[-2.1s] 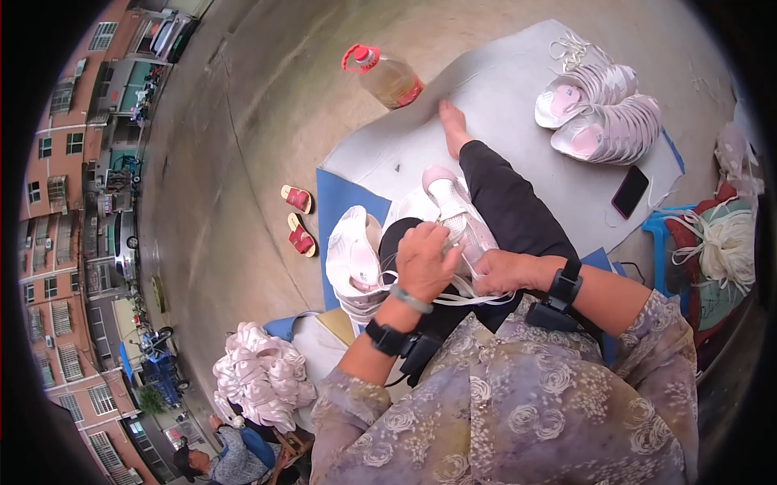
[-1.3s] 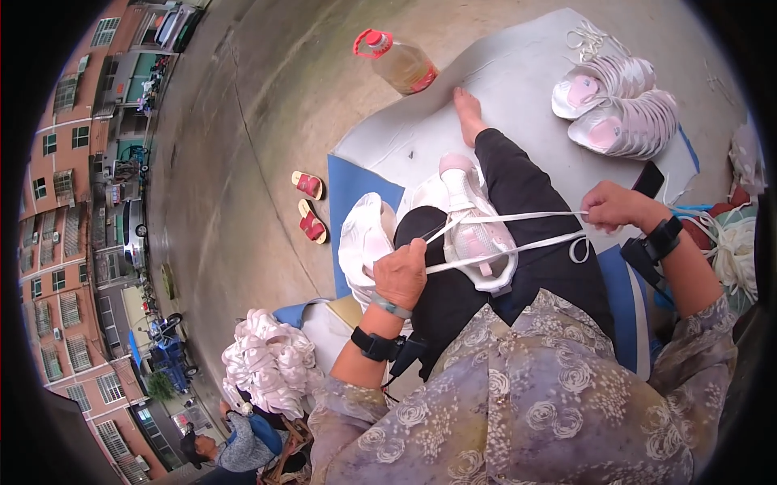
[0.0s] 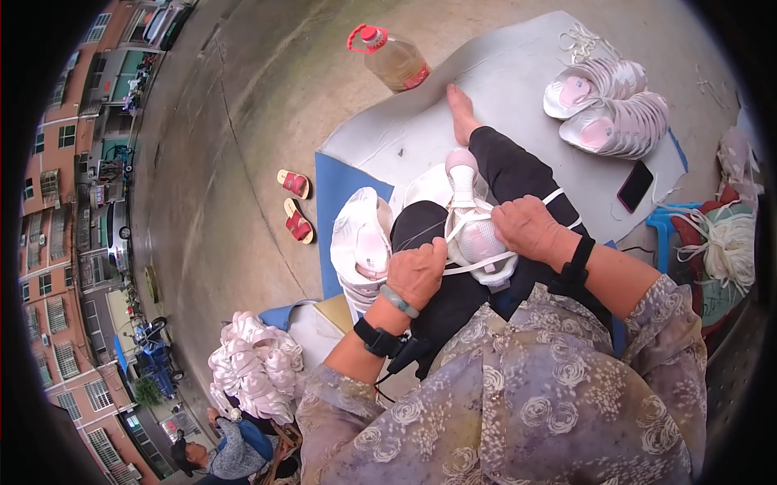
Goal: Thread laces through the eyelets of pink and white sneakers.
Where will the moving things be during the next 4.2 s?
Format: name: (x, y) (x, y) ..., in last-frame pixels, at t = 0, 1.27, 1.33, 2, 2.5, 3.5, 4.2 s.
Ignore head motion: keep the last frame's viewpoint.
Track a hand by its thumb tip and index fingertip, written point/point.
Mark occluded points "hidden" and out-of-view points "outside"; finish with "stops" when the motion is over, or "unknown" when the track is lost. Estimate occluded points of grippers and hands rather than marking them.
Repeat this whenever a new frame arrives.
left hand: (435, 256)/(439, 244) (402, 245)/(402, 245) (391, 256)/(391, 256) (253, 320)/(250, 315) (382, 311)/(383, 326) (447, 229)/(448, 236) (377, 225)/(376, 229)
right hand: (498, 228)/(504, 223) (553, 208)/(550, 206) (574, 205)/(572, 202) (733, 166)/(732, 154) (604, 210)/(606, 217) (500, 198)/(499, 201) (495, 205)/(502, 203)

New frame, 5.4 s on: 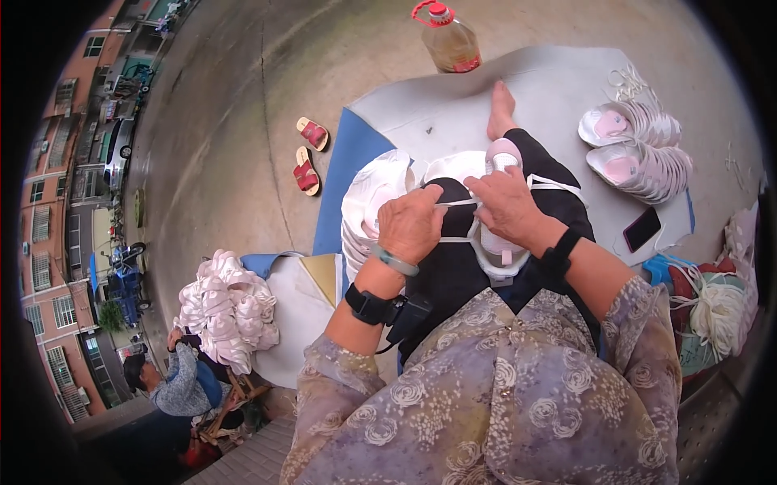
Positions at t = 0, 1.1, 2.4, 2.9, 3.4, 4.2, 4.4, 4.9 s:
white shoelace: (466, 201) (517, 188) (513, 192) (519, 190) (524, 195) (520, 190) (519, 192) (511, 191)
left hand: (441, 208)/(437, 194) (471, 193)/(463, 198) (483, 195)/(484, 186) (487, 193)/(485, 185) (485, 197)/(485, 183) (493, 203)/(486, 183) (488, 215)/(479, 198) (477, 219)/(471, 205)
right hand: (482, 202)/(476, 186) (648, 147)/(636, 129) (591, 195)/(598, 181) (527, 230)/(533, 217) (541, 233)/(535, 214) (531, 234)/(531, 216) (530, 237)/(532, 219) (524, 230)/(526, 218)

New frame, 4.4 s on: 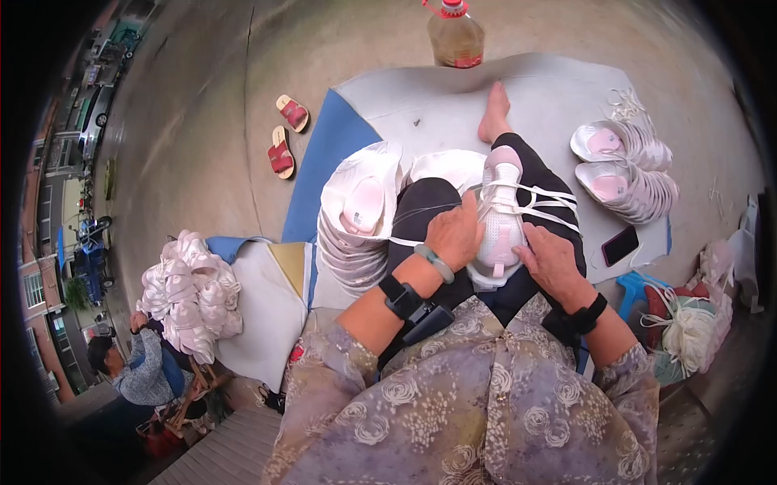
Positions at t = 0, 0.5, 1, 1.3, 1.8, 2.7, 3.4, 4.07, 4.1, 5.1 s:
white shoelace: (512, 201) (505, 199) (504, 195) (502, 196) (502, 200) (505, 198) (495, 197) (504, 193) (500, 192) (500, 199)
left hand: (480, 222)/(471, 204) (468, 225)/(462, 209) (465, 216)/(461, 198) (466, 218)/(465, 209) (466, 217)/(464, 203) (494, 214)/(485, 198) (479, 201)/(475, 191) (499, 203)/(505, 183) (495, 202)/(500, 181) (476, 204)/(474, 188)
right hand: (520, 249)/(524, 231) (514, 241)/(518, 229) (491, 229)/(493, 225) (475, 223)/(479, 219) (503, 237)/(510, 240) (505, 240)/(515, 209) (501, 214)/(497, 201) (497, 206)/(497, 200) (499, 204)/(500, 199) (641, 167)/(639, 162)

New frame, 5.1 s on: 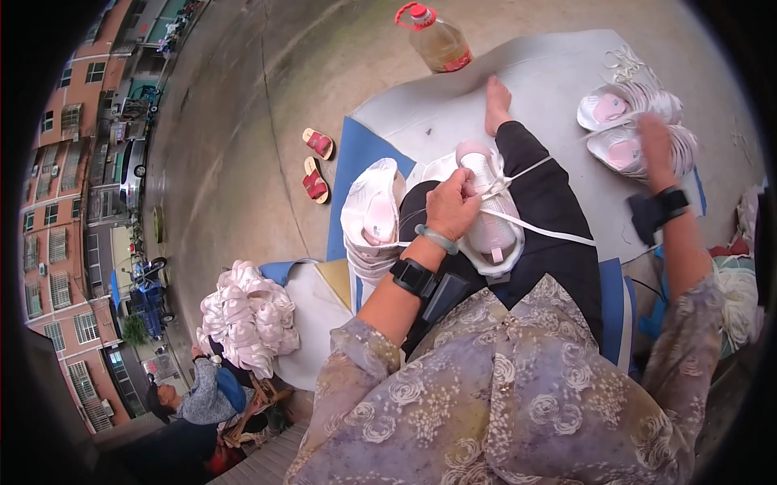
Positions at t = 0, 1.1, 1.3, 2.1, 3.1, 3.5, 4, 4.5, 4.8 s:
white shoelace: (499, 188) (494, 201) (494, 202) (482, 200) (505, 187) (488, 199) (477, 203) (483, 201) (484, 199)
left hand: (473, 197)/(470, 182) (493, 216)/(495, 208) (495, 222)/(497, 209) (500, 246)/(509, 214) (502, 206)/(497, 204) (448, 228)/(443, 233) (338, 305)/(334, 303) (469, 230)/(459, 223) (469, 227)/(457, 225)
right hand: (642, 122)/(639, 118) (508, 191)/(510, 191) (504, 192)/(506, 193) (500, 204)/(505, 198) (509, 205)/(509, 202) (510, 204)/(514, 187) (502, 201)/(502, 176) (507, 204)/(510, 196) (508, 201)/(509, 193)

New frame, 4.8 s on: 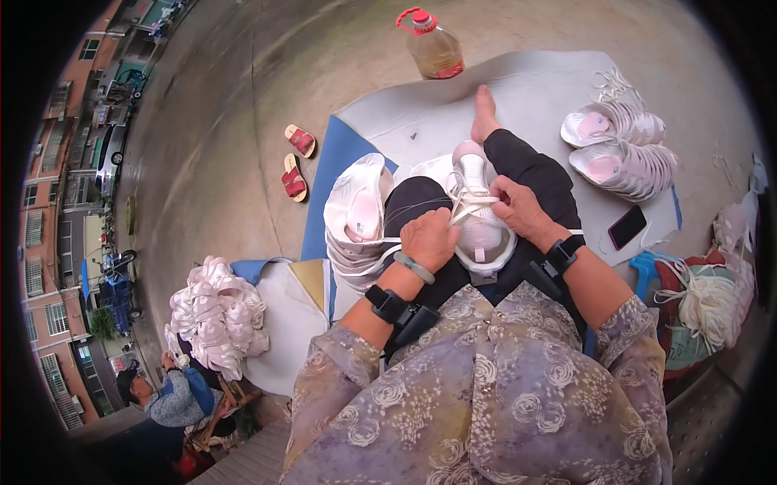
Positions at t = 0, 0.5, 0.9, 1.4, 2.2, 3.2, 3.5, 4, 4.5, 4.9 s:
left hand: (457, 228)/(444, 226) (458, 228)/(448, 230) (427, 242)/(415, 246) (441, 185)/(441, 165) (455, 196)/(448, 208) (454, 222)/(443, 225) (452, 225)/(444, 223) (468, 211)/(459, 206) (432, 226)/(432, 227) (413, 222)/(417, 220)
right hand: (496, 205)/(496, 197) (490, 202)/(501, 207) (484, 202)/(496, 204) (481, 204)/(493, 205) (482, 205)/(492, 206) (545, 237)/(549, 226) (501, 232)/(500, 211) (504, 231)/(500, 211) (505, 234)/(501, 216) (524, 217)/(527, 211)

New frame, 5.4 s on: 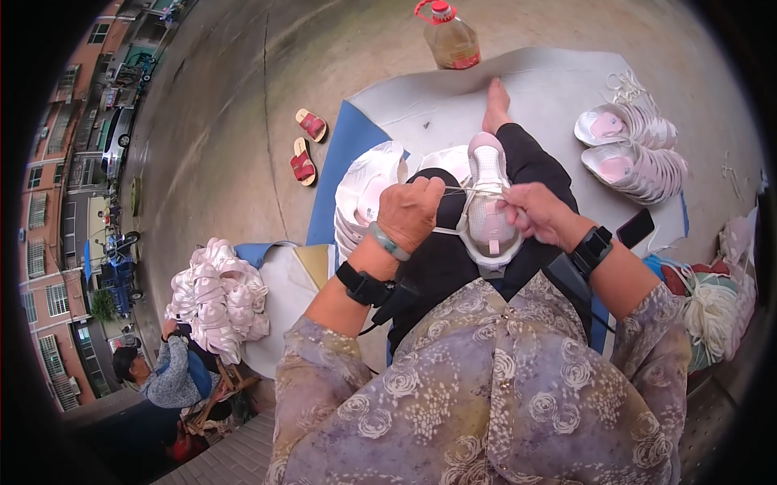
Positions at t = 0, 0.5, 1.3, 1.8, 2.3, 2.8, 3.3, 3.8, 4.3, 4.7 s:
left hand: (432, 192)/(436, 191) (408, 217)/(411, 218) (271, 247)/(271, 248) (258, 236)/(257, 239) (281, 276)/(278, 280) (450, 250)/(447, 255) (455, 195)/(456, 197) (462, 205)/(459, 216) (458, 207)/(457, 216) (455, 211)/(453, 221)
right hand: (506, 193)/(502, 210) (549, 213)/(549, 212) (702, 223)/(704, 214) (706, 254)/(707, 245) (696, 275)/(696, 275) (542, 228)/(541, 234) (524, 174)/(522, 176) (518, 190)/(518, 193) (516, 197)/(517, 200) (515, 198)/(517, 201)

